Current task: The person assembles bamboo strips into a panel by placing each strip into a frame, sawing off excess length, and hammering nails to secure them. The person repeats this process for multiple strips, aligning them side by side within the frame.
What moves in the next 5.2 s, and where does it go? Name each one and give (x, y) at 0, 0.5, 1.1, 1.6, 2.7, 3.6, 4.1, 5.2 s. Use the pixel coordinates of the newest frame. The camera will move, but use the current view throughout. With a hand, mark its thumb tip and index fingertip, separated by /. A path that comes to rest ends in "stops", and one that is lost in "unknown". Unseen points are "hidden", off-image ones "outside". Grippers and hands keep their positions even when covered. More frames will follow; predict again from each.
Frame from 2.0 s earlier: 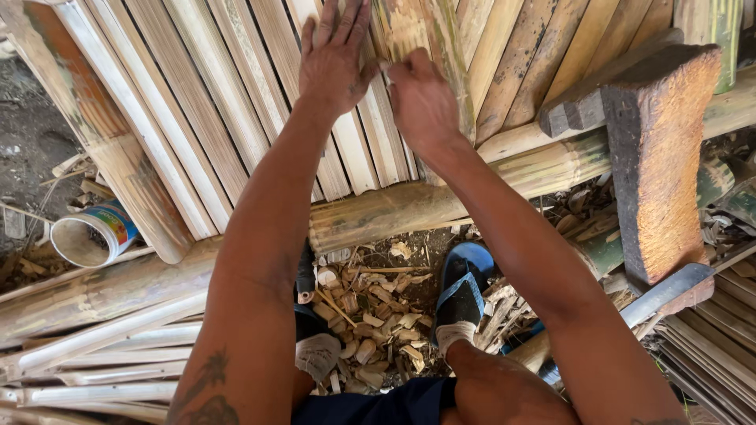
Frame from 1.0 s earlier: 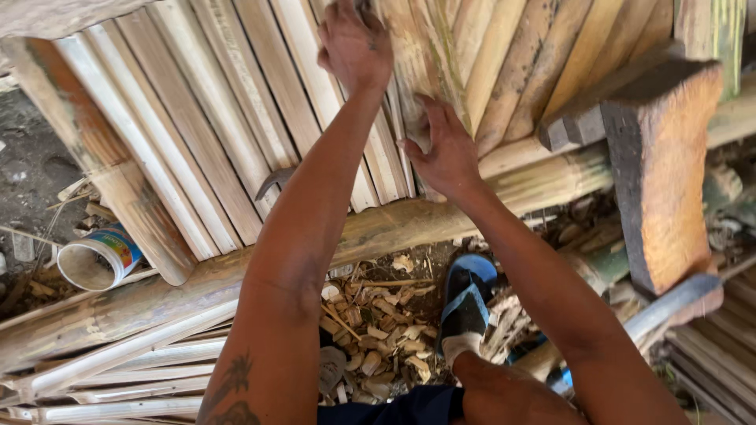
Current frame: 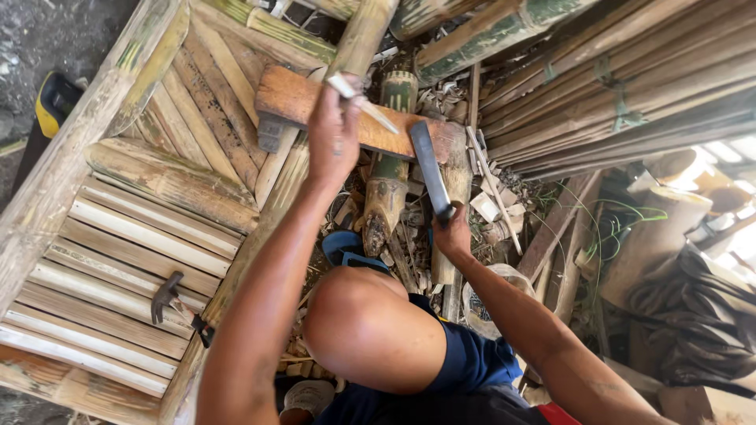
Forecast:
machete with blue handle: (431, 175) (412, 68) (383, 66) (379, 72) (370, 73) (388, 103) (363, 164) (233, 289)
thin pale bamboo strip: (364, 104) (425, 105) (416, 104) (405, 89) (378, 81) (374, 95) (201, 158) (71, 294)
left hand: (361, 95)/(360, 77) (392, 121)/(382, 108) (391, 115)/(382, 107) (386, 101)/(380, 92) (358, 66)/(347, 63) (362, 92)/(359, 87) (214, 136)/(194, 120) (62, 251)/(74, 248)
right hand: (436, 220)/(454, 203) (428, 145)/(435, 141) (419, 142)/(419, 141) (409, 140)/(414, 132) (394, 144)/(399, 141) (408, 165)/(414, 156) (381, 177)/(388, 159) (188, 305)/(156, 282)

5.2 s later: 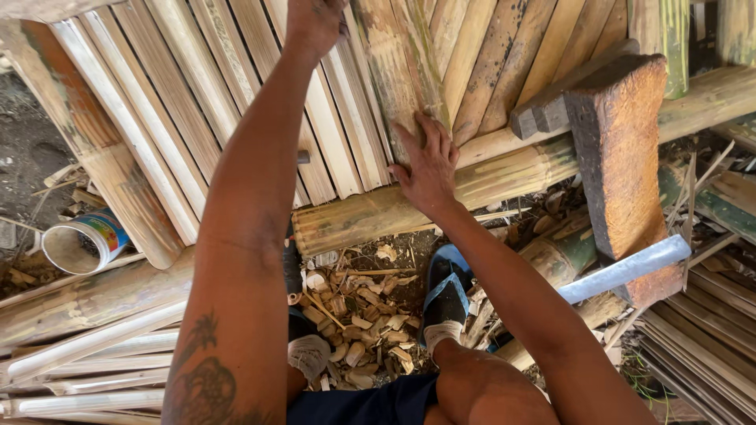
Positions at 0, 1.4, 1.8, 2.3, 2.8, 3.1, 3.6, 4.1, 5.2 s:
claw hammer with black grip: (292, 242) (292, 242) (212, 176) (216, 182) (342, 152) (405, 187) (396, 196) (394, 182) (404, 203)
thin pale bamboo strip: (366, 77) (330, 83) stops
left hand: outside (129, 121)/(124, 103) (121, 172)/(120, 171) (120, 180)/(109, 173) (218, 147)/(231, 136) (358, 143)/(356, 137) (361, 144)/(361, 139) (355, 144)/(357, 129) (365, 139)/(369, 128)
right hand: (390, 168)/(395, 124) (306, 214)/(296, 182) (260, 160)/(261, 139) (266, 162)/(259, 133) (403, 147)/(409, 131) (434, 198)/(438, 190) (421, 210)/(423, 196) (419, 204)/(423, 195) (418, 224)/(421, 210)

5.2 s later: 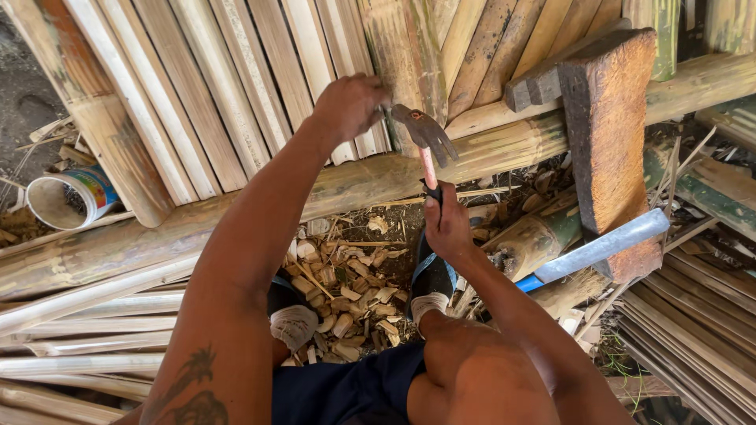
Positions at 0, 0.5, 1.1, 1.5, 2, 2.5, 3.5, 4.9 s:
claw hammer with black grip: (428, 165) (426, 166) (441, 183) (427, 159) (411, 145) (414, 142) (218, 67) outside
left hand: (379, 113)/(384, 103) (379, 124)/(386, 114) (368, 105)/(370, 71) (353, 106)/(369, 71) (356, 101)/(372, 67) (363, 91)/(377, 62) (49, 79)/(47, 75) unknown
right hand: (429, 197)/(431, 185) (427, 197)/(432, 187) (429, 206)/(434, 194) (420, 182)/(420, 170) (416, 177)/(419, 172) (428, 179)/(431, 169) (243, 101)/(260, 100) (455, 25)/(458, 30)

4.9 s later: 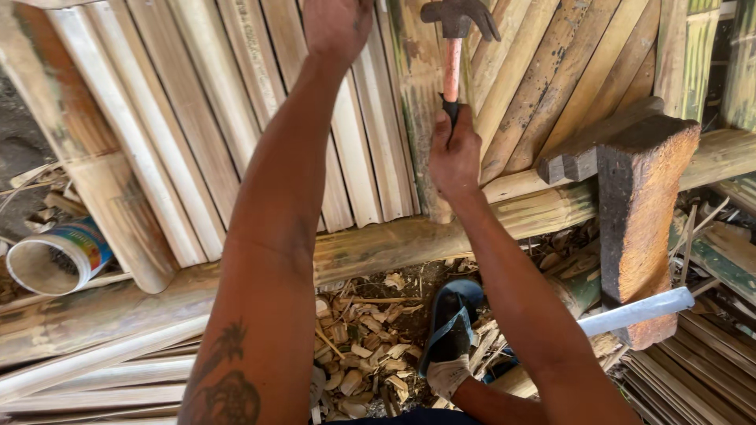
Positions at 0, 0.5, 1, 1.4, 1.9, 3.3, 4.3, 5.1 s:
claw hammer with black grip: (452, 68) (428, 40) (415, 24) (419, 40) (416, 30) (426, 48) (430, 199) outside
right hand: (440, 113)/(442, 115) (429, 106)/(433, 94) (424, 86)/(424, 82) (418, 103)/(422, 100) (419, 96)/(424, 92) (424, 104)/(428, 94) (412, 146)/(415, 123) (216, 268)/(205, 254)

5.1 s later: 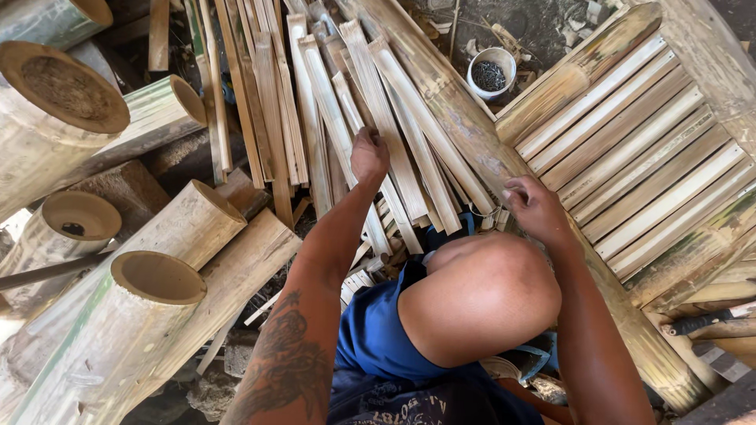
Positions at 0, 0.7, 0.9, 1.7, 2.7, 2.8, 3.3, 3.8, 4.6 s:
flat bamboo slat with greenish skin: (358, 128) (380, 141) (370, 139) (509, 66) (487, 192) (486, 194) (493, 195) (499, 203) (615, 349)
left hand: (379, 138)/(374, 132) (391, 139)/(374, 133) (380, 137)/(368, 132) (515, 95)/(549, 63) (518, 243)/(542, 230) (527, 253)/(549, 237) (536, 264)/(545, 238) (542, 274)/(555, 248) outside/(680, 407)
right hand: (507, 195)/(508, 182) (502, 192)/(504, 182) (511, 193)/(514, 184) (646, 226)/(656, 208) (552, 282)/(562, 283) (552, 280)/(562, 280) (550, 375)/(555, 376) (463, 413)/outside outside

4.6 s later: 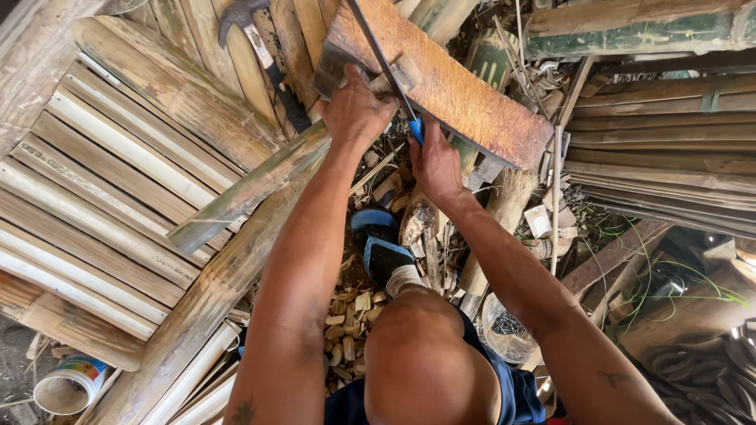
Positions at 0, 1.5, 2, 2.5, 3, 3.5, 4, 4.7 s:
claw hammer with black grip: (267, 61) (267, 61) (267, 61) (267, 61) (267, 61) (267, 61) (267, 61) (162, 248)
machete with blue handle: (386, 68) (592, 41) (517, 32) (436, 134) (406, 181) stops
flat bamboo slat with greenish skin: (289, 159) (495, 108) (460, 166) (168, 276) (132, 319) (138, 317) (133, 312) (121, 325)
left hand: (394, 104)/(349, 66) (441, 189)/(431, 175) (459, 186)/(443, 164) (203, 263)/(184, 239) (158, 306)/(148, 287) (159, 312)/(149, 290) (151, 306)/(138, 288) (6, 394)/outside
right hand: (418, 138)/(427, 117) (533, 124)/(554, 116) (514, 136)/(534, 116) (393, 190)/(402, 158) (226, 247)/(202, 231) (221, 248)/(197, 235) (283, 148)/(278, 114) (131, 314)/(130, 302)

